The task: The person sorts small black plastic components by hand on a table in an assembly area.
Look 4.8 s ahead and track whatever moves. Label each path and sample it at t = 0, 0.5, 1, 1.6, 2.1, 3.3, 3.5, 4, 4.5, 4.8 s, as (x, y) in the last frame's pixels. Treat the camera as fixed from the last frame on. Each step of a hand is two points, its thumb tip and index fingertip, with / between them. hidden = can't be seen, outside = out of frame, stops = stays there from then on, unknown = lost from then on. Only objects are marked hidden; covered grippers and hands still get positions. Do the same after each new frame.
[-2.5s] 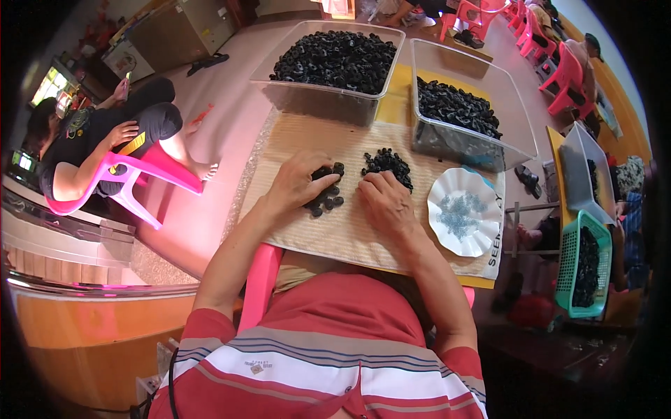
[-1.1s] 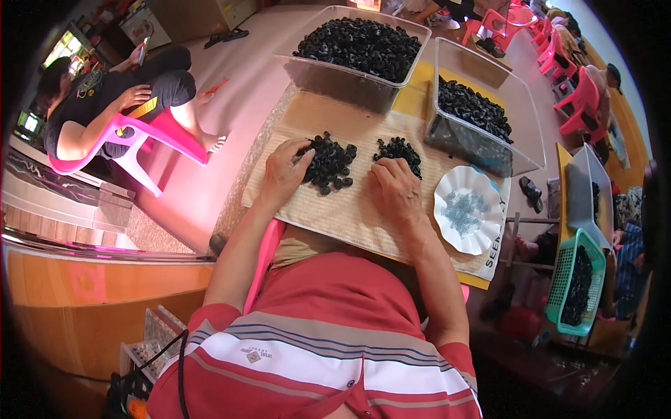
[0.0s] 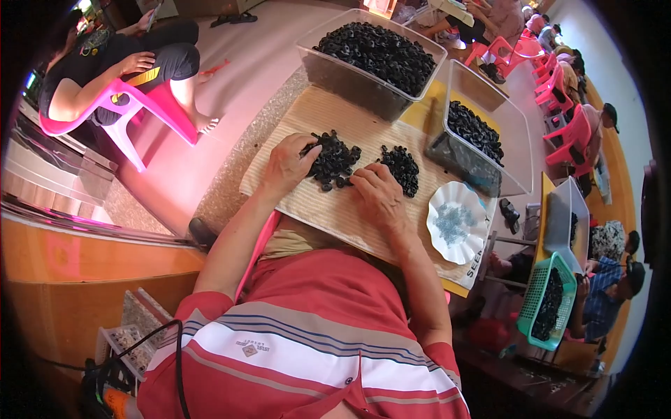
black plastic cap: hidden hidden (361, 187) (363, 189) (367, 198) (368, 208) (368, 208) (368, 210) (372, 215) (375, 219)
left hand: (319, 149)/(315, 141) (317, 148)/(314, 139) (357, 190)/(359, 183) (357, 187)/(358, 184) (362, 200)/(361, 196) (367, 214)/(371, 204) (367, 215)/(371, 206) (367, 217)/(371, 206) (368, 220)/(371, 213) (370, 223)/(373, 217)
right hand: (355, 190)/(354, 178) (355, 193)/(355, 183) (359, 196)/(366, 185) (363, 197)/(369, 188) (372, 207)/(376, 200) (439, 225)/(439, 217) (442, 226)/(443, 218) (447, 227)/(450, 222) (450, 229)/(454, 224) (449, 231)/(455, 228)

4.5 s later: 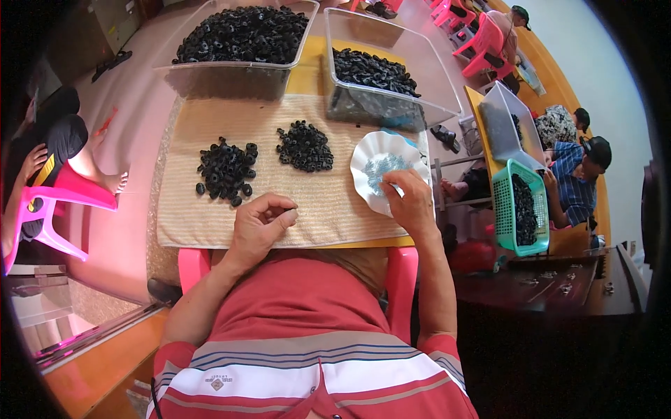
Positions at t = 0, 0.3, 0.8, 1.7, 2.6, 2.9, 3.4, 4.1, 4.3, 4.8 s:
black plastic cap: (295, 209) (299, 211) (306, 214) (309, 215) (312, 221) (312, 220) (311, 221) (304, 216) (308, 220) (310, 225)
tiny bluish metal spring: hidden hidden (388, 181) (340, 208) (319, 219) (319, 221) (319, 219) (319, 216) (317, 217) (314, 223)
left hand: (293, 216)/(293, 206) (297, 217)/(297, 209) (302, 220)/(304, 209) (306, 219)/(304, 212) (307, 223)/(306, 217) (308, 223)/(307, 217) (307, 225)/(309, 217) (305, 224)/(304, 212) stops
right hand: (385, 185)/(387, 178) (385, 187)/(390, 182) (390, 187)/(392, 180) (342, 214)/(344, 207) (319, 225)/(321, 217) (319, 225)/(321, 219) (320, 224)/(322, 217) (323, 222)/(322, 215) (320, 223)/(321, 216) (317, 230)/(318, 220)

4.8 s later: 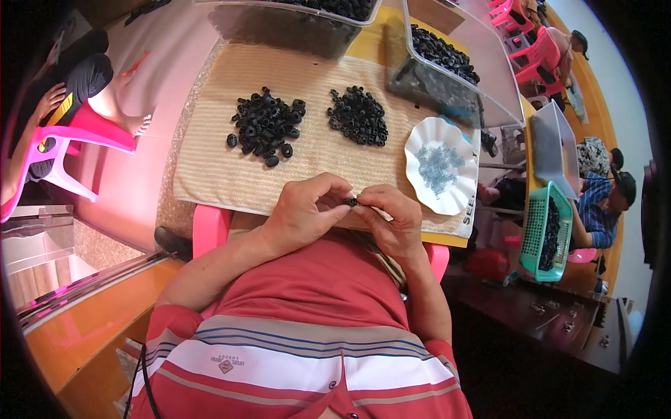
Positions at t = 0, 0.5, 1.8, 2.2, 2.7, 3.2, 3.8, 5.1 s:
black plastic cap: (350, 202) (348, 207) (346, 197) (344, 194) (345, 198) (344, 201) (344, 203) (352, 217)
tiny bluish metal spring: (355, 201) hidden (362, 202) (363, 201) (362, 204) (365, 206) (362, 207) (356, 216)
left hand: (344, 206)/(345, 190) (344, 212)/(347, 197) (344, 203)/(346, 191) (339, 200)/(341, 184) (341, 206)/(339, 187) (342, 210)/(340, 190) (339, 215)/(338, 186) (343, 222)/(346, 209)
right hand: (357, 209)/(360, 199) (358, 214)/(358, 203) (364, 204)/(364, 199) (368, 203)/(366, 196) (367, 205)/(365, 200) (366, 209)/(368, 204) (364, 211)/(364, 204) (351, 226)/(361, 217)

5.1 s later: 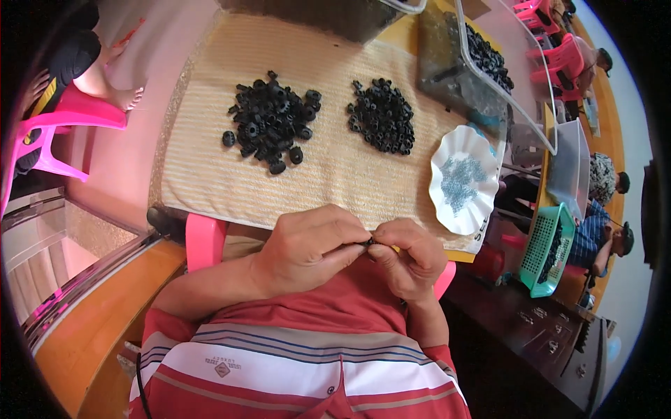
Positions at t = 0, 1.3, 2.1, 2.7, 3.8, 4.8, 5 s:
black plastic cap: (368, 242) (362, 224) (354, 199) (353, 197) (351, 200) stops
small black plastic insert: hidden hidden hidden (369, 182) (358, 201) stops
left hand: (357, 245)/(363, 235) (361, 232)/(365, 216) (353, 209)/(356, 195) (352, 207)/(353, 192) (351, 208)/(350, 191) (347, 211)/(347, 197) (345, 209)/(345, 198)
right hand: (366, 251)/(378, 243) (364, 86)/(363, 81) (374, 154)/(376, 147) (374, 186)/(369, 172) (360, 206)/(359, 195) (364, 206)/(357, 199) (365, 204)/(354, 198)

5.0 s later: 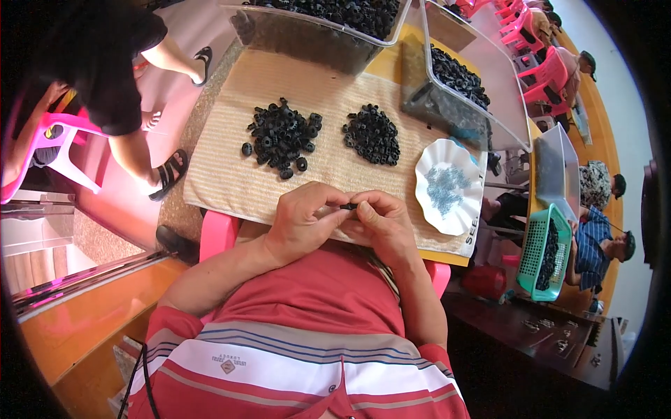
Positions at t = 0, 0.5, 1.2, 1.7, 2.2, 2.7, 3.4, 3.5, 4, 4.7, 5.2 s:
black plastic cap: (346, 206) (344, 206) (349, 203) (349, 206) hidden hidden hidden hidden hidden (368, 185) (408, 170)
small black plastic insert: (353, 206) (352, 206) (354, 202) (353, 207) hidden hidden hidden hidden hidden (376, 188) (416, 174)
right hand: (360, 205)/(350, 202) (357, 204)/(349, 202) (361, 203)/(354, 198) (360, 206)/(352, 201) (359, 209)/(355, 206) (360, 211)/(357, 198) (349, 205)/(353, 197) (350, 207)/(353, 196) (346, 204)/(349, 199) (371, 195)/(373, 180) (406, 181)/(413, 164)

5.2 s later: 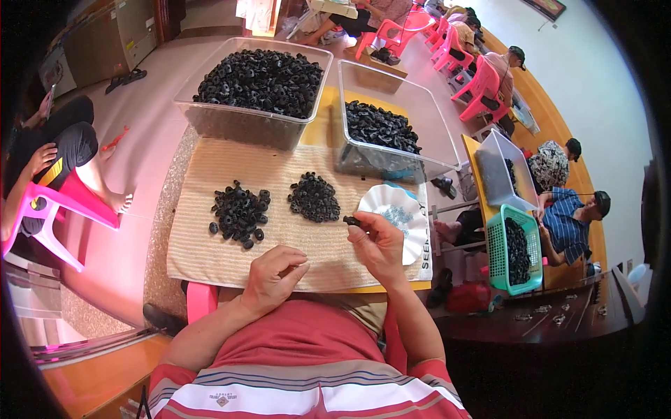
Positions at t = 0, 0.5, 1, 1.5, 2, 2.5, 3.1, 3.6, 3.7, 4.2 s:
black plastic cap: (349, 220) (361, 212) (343, 232) (303, 261) hidden hidden hidden hidden hidden hidden
small black plastic insert: (356, 222) (368, 214) (349, 234) (308, 262) hidden hidden hidden hidden hidden hidden
black plastic cap: (264, 194) (264, 194) (264, 194) (264, 194) (264, 194) (264, 194) (262, 194) (274, 190) (276, 201) hidden
right hand: (349, 230)/(352, 214) (362, 222)/(365, 208) (346, 243)/(347, 230) (317, 272)/(318, 254) (315, 272)/(315, 265) (315, 274)/(315, 266) (315, 274)/(315, 265) (330, 269)/(332, 261) (346, 258)/(347, 249) (382, 235)/(381, 226)

